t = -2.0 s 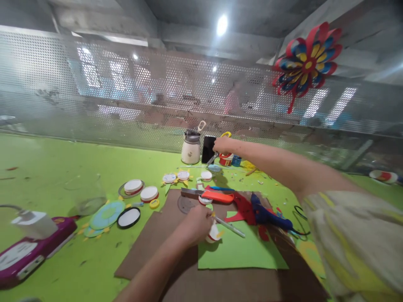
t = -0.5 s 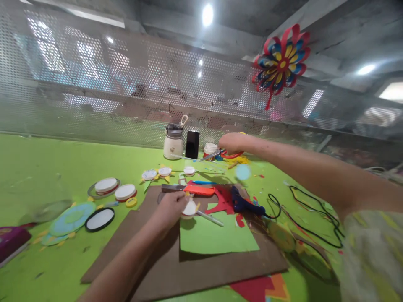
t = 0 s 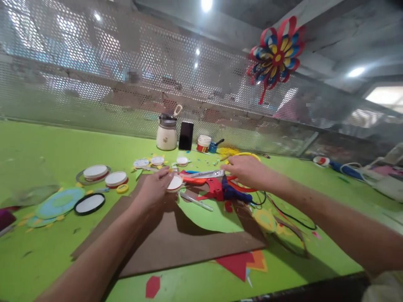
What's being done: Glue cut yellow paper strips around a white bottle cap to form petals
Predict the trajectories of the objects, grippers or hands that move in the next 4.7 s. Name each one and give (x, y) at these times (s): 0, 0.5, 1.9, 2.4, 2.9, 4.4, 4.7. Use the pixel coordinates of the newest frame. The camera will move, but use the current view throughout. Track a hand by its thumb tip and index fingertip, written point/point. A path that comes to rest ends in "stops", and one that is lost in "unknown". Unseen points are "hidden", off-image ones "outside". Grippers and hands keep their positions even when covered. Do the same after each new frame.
white bottle cap with red rim: (174, 183) (171, 178) (166, 174) (162, 172) (149, 166) (189, 193) (195, 200)
scissors with red and yellow handles: (227, 174) (229, 176) hidden (207, 192) hidden (232, 254) (225, 239)
light green paper sheet: (213, 215) (212, 214) hidden (199, 203) hidden (197, 232) (197, 232)
left hand: (180, 174)/(178, 175) (175, 168)/(175, 169) (170, 166)/(173, 161) (164, 166)/(166, 162) (150, 159)/(150, 157) (198, 186)/(201, 185) (203, 190)/(204, 189)

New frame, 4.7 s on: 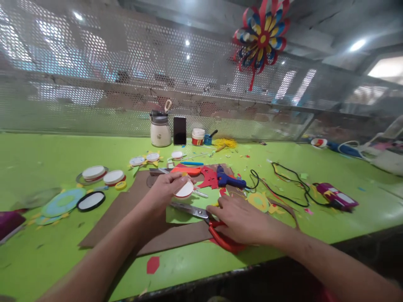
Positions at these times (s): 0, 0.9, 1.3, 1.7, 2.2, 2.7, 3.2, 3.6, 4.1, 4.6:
white bottle cap with red rim: (184, 189) (194, 203) (196, 202) (195, 205) (194, 207) (194, 210) (193, 205) (183, 181) (186, 186) (186, 190)
blue hot glue gun: (228, 180) (228, 180) (228, 180) (228, 180) (228, 180) (228, 180) (228, 180) (228, 180) (233, 169) (196, 154)
silver pen: (200, 194) (200, 194) (200, 194) (200, 194) (200, 194) (199, 185) (198, 180) (200, 192) stops
small yellow paper strip: hidden (197, 186) (198, 186) (198, 187) hidden hidden hidden hidden hidden (186, 173)
left hand: (191, 179)/(193, 179) (201, 190)/(201, 197) stops
right hand: (218, 224)/(214, 215) (202, 187)/(203, 190) (200, 194)/(204, 196) (203, 183)/(204, 186) (203, 156)/(202, 158) (189, 184)/(185, 184) (188, 168)/(193, 168) (239, 174)/(239, 173) (241, 177)/(242, 177) (214, 174)/(218, 178)

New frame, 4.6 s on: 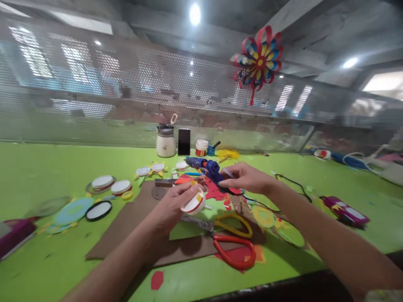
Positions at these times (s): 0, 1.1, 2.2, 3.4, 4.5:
white bottle cap with red rim: (193, 200) (190, 192) (193, 199) (198, 208) (200, 211)
blue hot glue gun: (207, 167) (202, 174) stops
translucent glue stick: (228, 174) (226, 169) (243, 181) (250, 198) (250, 201)
small yellow paper strip: (194, 183) (190, 178) (194, 183) (199, 189) (201, 190)
left hand: (201, 187)/(204, 194) (197, 184)/(200, 185) (200, 187)/(205, 190) (206, 193)/(208, 200) (207, 194)/(209, 203)
right hand: (220, 185)/(224, 189) (220, 169)/(216, 180) (234, 184)/(229, 175) (235, 193)/(236, 190) (231, 197)/(233, 191)

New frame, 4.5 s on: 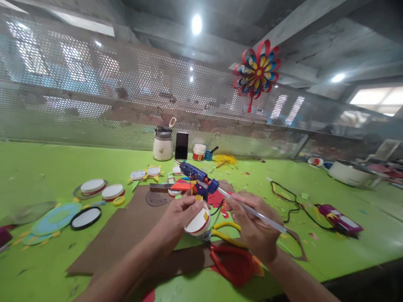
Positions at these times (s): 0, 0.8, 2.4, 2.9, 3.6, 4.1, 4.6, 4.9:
white bottle cap with red rim: (198, 221) (198, 224) hidden (198, 223) (196, 216) (200, 228) (185, 200) (185, 200)
blue hot glue gun: (200, 180) (200, 180) (200, 180) (200, 180) (200, 180) (206, 184) (237, 174) (232, 182)
translucent glue stick: (251, 211) (252, 211) (250, 208) (248, 212) (239, 200) (252, 212) (279, 184) (276, 180)
small yellow paper strip: (199, 198) (201, 200) hidden (202, 202) (198, 198) (205, 205) (182, 184) (182, 185)
right hand: (231, 206)/(233, 200) (232, 204)/(231, 204) (229, 201)/(230, 203) (228, 201)/(228, 200) (215, 205)/(216, 191) (207, 196)/(200, 198) (241, 174)/(232, 176) (232, 186)/(224, 191)

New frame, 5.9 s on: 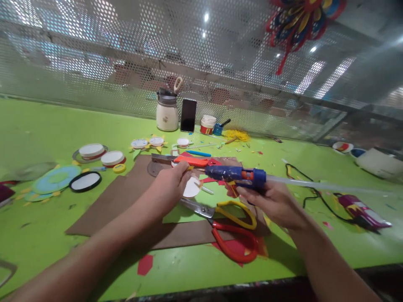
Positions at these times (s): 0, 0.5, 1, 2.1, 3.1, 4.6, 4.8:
white bottle cap with red rim: (191, 187) (191, 193) (192, 195) (192, 199) stops
blue hot glue gun: (238, 176) (233, 183) (229, 189) (228, 192) (225, 194) stops
translucent glue stick: (318, 185) (307, 191) (298, 196) (298, 197) (297, 199) (298, 193) (299, 191)
small yellow paper strip: (190, 168) (195, 180) (194, 183) (195, 186) stops
left hand: (191, 173)/(188, 181) (192, 178)/(191, 185) (194, 181)/(189, 189) (193, 184)/(191, 190) stops
right hand: (237, 192)/(229, 187) (236, 195)/(236, 199) (232, 199)/(232, 199) (232, 200)/(236, 202) (229, 201)/(230, 204) stops

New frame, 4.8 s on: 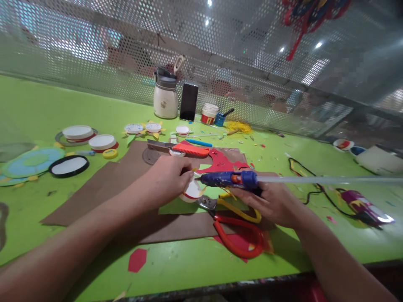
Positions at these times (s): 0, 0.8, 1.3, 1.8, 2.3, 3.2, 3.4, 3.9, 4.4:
white bottle cap with red rim: (192, 190) (190, 189) (188, 180) (193, 183) (196, 188) (196, 188) stops
blue hot glue gun: (231, 180) (245, 167) (240, 154) (241, 156) stops
translucent glue stick: (320, 180) (337, 171) (253, 180) hidden hidden hidden hidden hidden hidden
small yellow paper strip: (195, 175) (193, 169) (190, 161) (197, 162) (201, 165) (205, 169) (204, 173) (202, 177) (200, 178)
left hand: (192, 173)/(188, 182) (192, 172)/(187, 180) (191, 165)/(187, 171) (202, 167)/(196, 171) (206, 172)/(200, 174) (201, 170)/(197, 178) (199, 170)/(196, 178) (196, 172)/(194, 181) (196, 173)/(193, 184)
right hand: (234, 191)/(237, 194) (243, 178)/(241, 180) (241, 160)/(239, 153) (218, 156)/(215, 158) (204, 169)/(207, 170) (211, 171)/(213, 174) (209, 175)/(210, 179) (206, 177)/(208, 181) (203, 180)/(208, 183)

